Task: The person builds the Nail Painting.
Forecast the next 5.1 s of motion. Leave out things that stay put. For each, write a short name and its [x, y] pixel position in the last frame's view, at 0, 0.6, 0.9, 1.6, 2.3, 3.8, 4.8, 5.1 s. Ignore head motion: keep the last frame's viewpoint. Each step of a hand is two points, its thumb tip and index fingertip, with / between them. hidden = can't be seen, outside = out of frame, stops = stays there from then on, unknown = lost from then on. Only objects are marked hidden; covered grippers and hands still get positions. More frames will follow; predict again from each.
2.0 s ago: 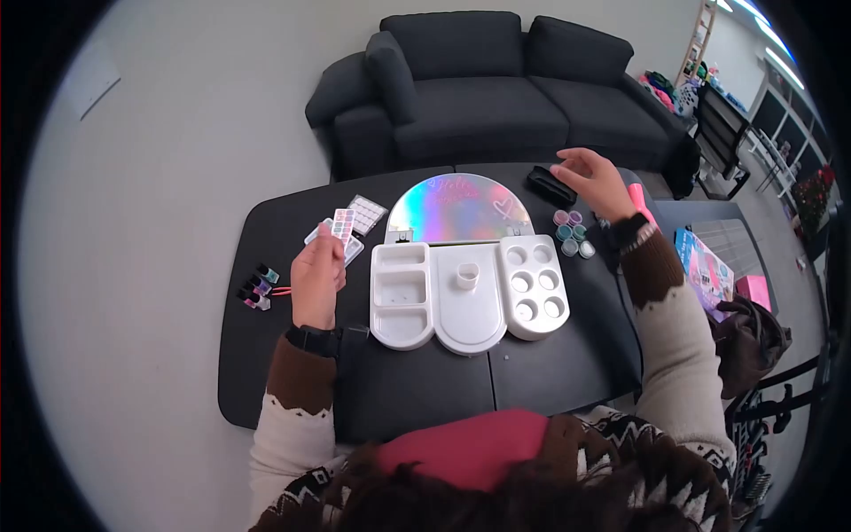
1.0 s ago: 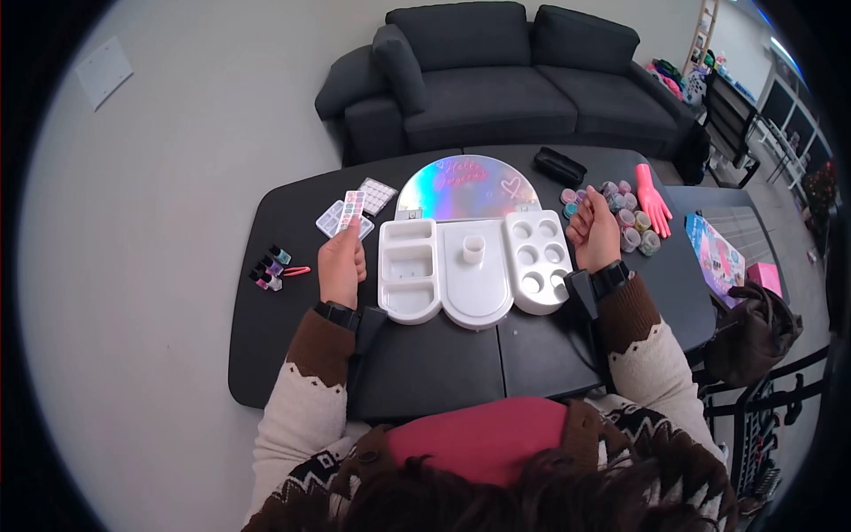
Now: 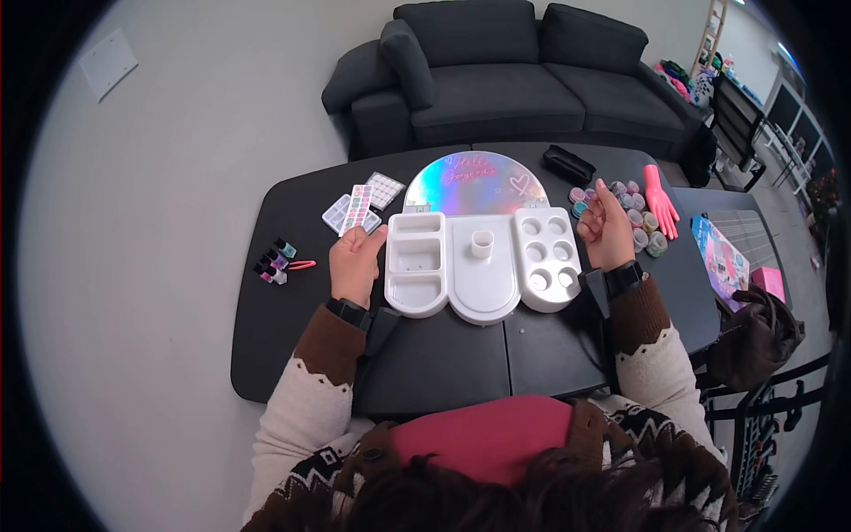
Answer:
holographic semicircular backboard: [475, 184] [475, 184] [475, 184] [492, 174] [478, 159] [473, 182] [450, 177] [452, 176]
pink glitter pot: [577, 194] [577, 194] hidden hidden hidden hidden [516, 192] [514, 192]
left hand: [386, 225]/[357, 251] [399, 235]/[368, 253] [380, 196]/[389, 194] [413, 185]/[415, 169] [415, 162]/[418, 167] [393, 213]/[394, 208] [387, 228]/[389, 222] [391, 227]/[391, 222]
right hand: [599, 179]/[599, 197] [586, 184]/[586, 198] [584, 161]/[562, 169] [553, 155]/[542, 155] [575, 152]/[564, 147] [544, 197]/[538, 186] [517, 197]/[513, 185] [514, 194]/[510, 188]

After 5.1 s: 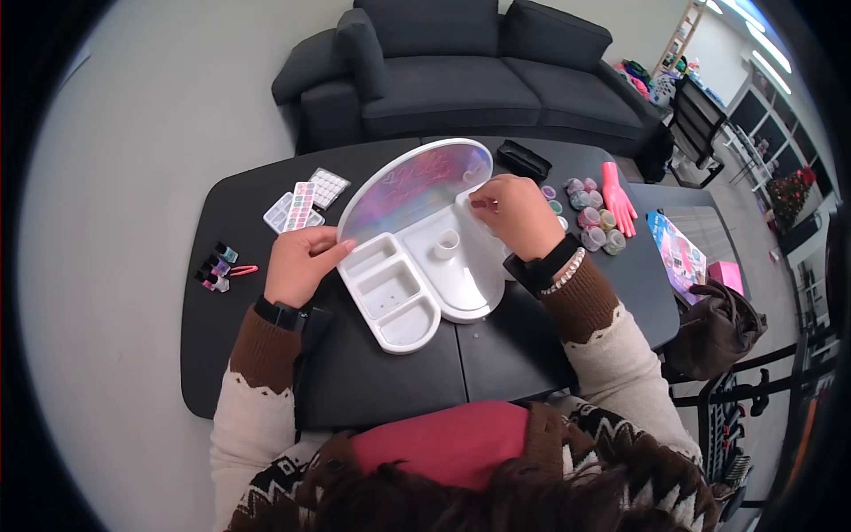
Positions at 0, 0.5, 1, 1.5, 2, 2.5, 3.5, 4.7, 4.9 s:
purple glitter pot: [548, 193] [548, 193] [548, 193] [544, 188] [541, 185] [503, 192] stops
teal glitter pot: [553, 209] [553, 209] [553, 209] [553, 209] [553, 209] [547, 209] [537, 208] [498, 238] [498, 238]
green glitter pot: [555, 207] [555, 207] [555, 207] [555, 207] [555, 207] hidden hidden [555, 209] [537, 201]
right hand: [479, 206]/[474, 200] [480, 206]/[479, 199] [482, 206]/[479, 200] [521, 182]/[521, 178] [542, 187]/[546, 175] [508, 201]/[502, 182] [544, 207]/[541, 195] [556, 207]/[558, 194] [542, 203]/[544, 190]

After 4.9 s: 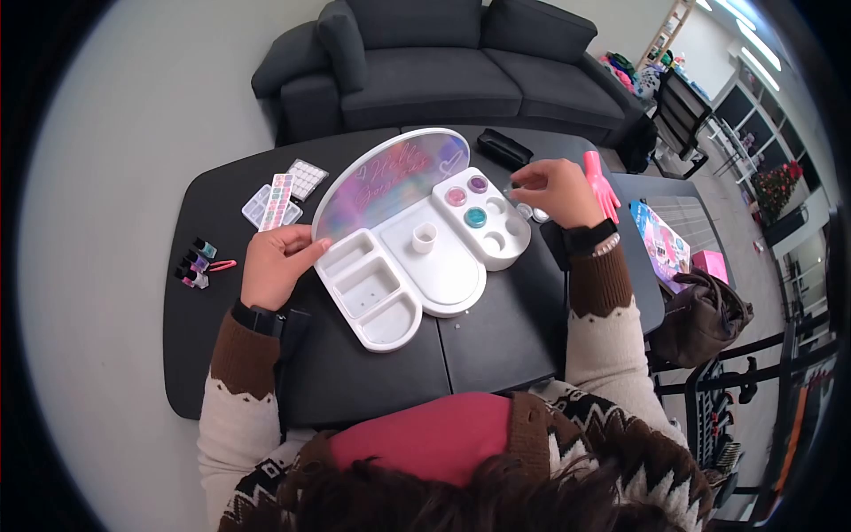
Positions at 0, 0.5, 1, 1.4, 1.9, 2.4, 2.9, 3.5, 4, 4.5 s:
holographic semicircular backboard: [391, 178] [392, 178] [392, 178] [392, 179] [392, 179] [392, 178] [393, 179] [426, 158] stops
green glitter pot: [515, 188] [497, 204] [505, 238] stops
silver glitter pot: [524, 210] [521, 209] [517, 209] [493, 241] [486, 257] stops
white glitter pot: [540, 214] [540, 214] [540, 214] [540, 214] [541, 214] [539, 214] [513, 228] [508, 266] stops
light pink nail polish bottle: [185, 277] [185, 277] [185, 277] [185, 277] [185, 277] [185, 277] [185, 277] [185, 277] [187, 280] [235, 241]
left hand: [325, 241]/[326, 235] [325, 242]/[325, 235] [326, 241]/[328, 234] [326, 241]/[326, 234] [326, 242]/[326, 235] [325, 242]/[327, 235] [326, 241]/[327, 226] [164, 246]/[156, 241] [176, 269]/[170, 263] [215, 235]/[210, 214]
right hand: [520, 190]/[522, 177] [508, 203]/[502, 185] [521, 213]/[518, 194] [500, 245]/[500, 225] [539, 223]/[533, 203] [540, 214]/[545, 206] [520, 233]/[518, 220] [509, 211]/[510, 204] [512, 202]/[516, 172] [424, 312]/[408, 278]

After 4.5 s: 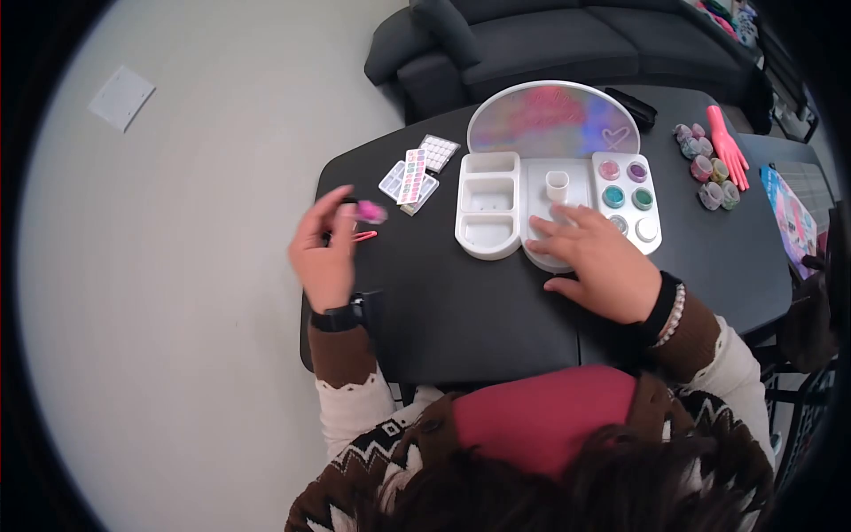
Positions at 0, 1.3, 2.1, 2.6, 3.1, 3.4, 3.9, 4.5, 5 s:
white nail station base with compartments: [556, 207] [537, 192] stops
light pink nail polish bottle: [368, 211] [445, 205] stops
hot pink nail polish bottle: [331, 241] [331, 241] [304, 227] [465, 200] [472, 203] [466, 199] [456, 204] stops
purple nail polish bottle: [337, 233] [337, 233] [337, 233] [337, 233] [333, 231] [330, 230] [336, 219] [470, 194] [475, 199]
left hand: [348, 209]/[341, 190] [318, 223]/[310, 228] [283, 212]/[264, 209] [457, 172]/[430, 141] [343, 192]/[323, 181] [332, 228]/[316, 222] [330, 210]/[323, 205] [356, 204]/[324, 189] [339, 204]/[330, 195]
right hand: [555, 275]/[539, 239] [535, 258]/[522, 231] [525, 246]/[508, 215] [462, 211]/[452, 168] [473, 208]/[470, 190] [468, 202]/[467, 181] [458, 203]/[453, 167] [483, 201]/[484, 187] [489, 202]/[486, 184]

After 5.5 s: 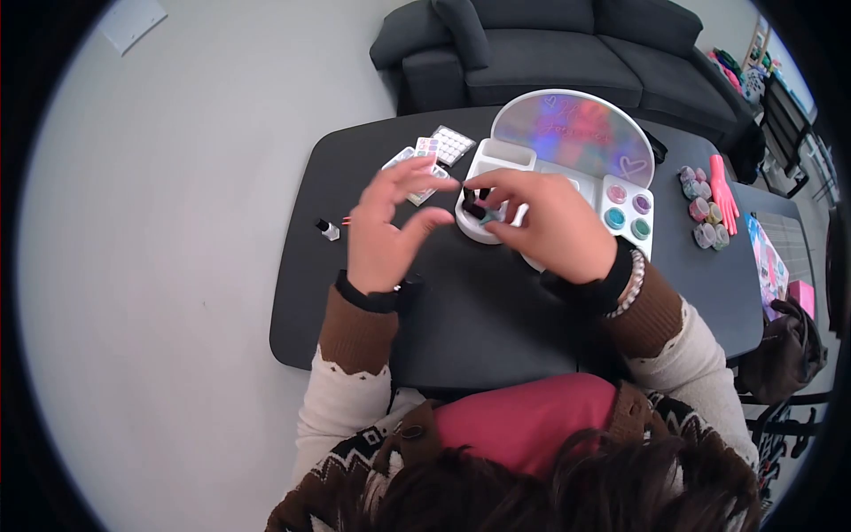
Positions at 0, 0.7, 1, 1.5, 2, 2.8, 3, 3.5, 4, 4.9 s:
teal nail polish bottle: [481, 214] [506, 208] [514, 224] stops
silver nail polish bottle: [328, 230] [351, 210] [468, 206] [490, 212] [500, 237] stops
pink tweezers: [347, 221] [347, 221] [347, 221] [347, 221] [360, 219] [521, 234] [512, 241] [504, 244] stops
clear jar of greenish decorations: [719, 237] [719, 237] [719, 237] [719, 237] [719, 237] [719, 237] [719, 237] [719, 237] [724, 240] [640, 235]
left hand: [439, 201]/[414, 155] [349, 206]/[344, 197] [467, 213]/[462, 192] [478, 215]/[477, 200] [360, 225]/[357, 212] [512, 238]/[514, 214] [461, 173]/[449, 144] [538, 189]/[550, 186] [634, 268]/[632, 259] [647, 229]/[636, 206]
right hand: [494, 222]/[480, 190] [514, 212]/[514, 184] [583, 189]/[590, 151] [653, 194]/[657, 172] [641, 233]/[652, 208] [557, 242]/[559, 231] [532, 237]/[536, 232] [666, 197]/[676, 180] [732, 248]/[732, 245] [722, 205]/[723, 188]

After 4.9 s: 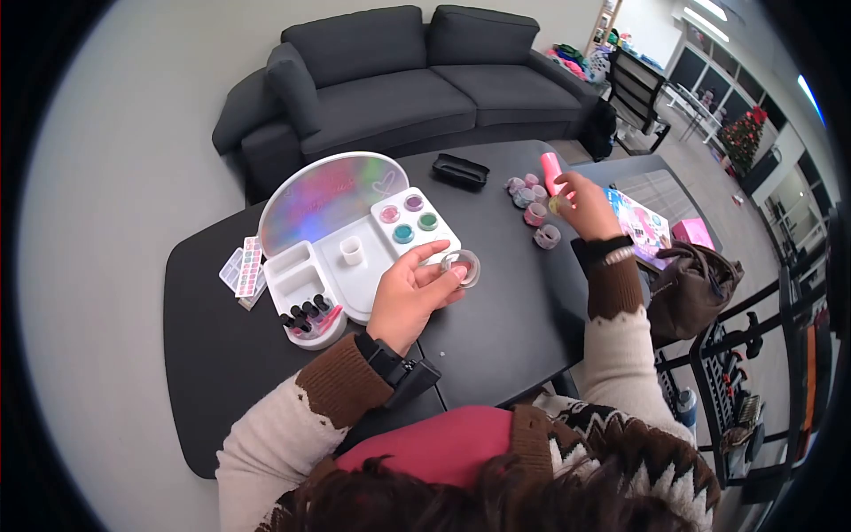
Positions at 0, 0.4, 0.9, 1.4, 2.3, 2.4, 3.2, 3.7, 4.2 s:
clear jar of greenish decorations: [460, 269] [442, 269] [447, 274] [442, 268] [415, 275] [413, 275] [418, 281] stops
clear jar of yellow decorations: [560, 203] [459, 267] [446, 271] [442, 264] [418, 269] [415, 269] [419, 275] stops
clear jar of lilac-pink beads: [539, 193] [539, 193] [539, 193] [540, 194] [424, 259] [421, 261] [420, 267] stops
left hand: [458, 265]/[448, 242] [444, 265]/[435, 236] [443, 267]/[432, 245] [431, 256]/[436, 246] [408, 250]/[413, 250] [406, 249]/[411, 249] [410, 257]/[410, 252] stops
right hand: [557, 199]/[554, 182] [472, 276]/[466, 256] [508, 215]/[505, 191] [543, 190]/[548, 189] [427, 275]/[412, 245] [423, 277]/[409, 243] [435, 275]/[425, 263] [435, 280]/[424, 269] [433, 276]/[429, 263]

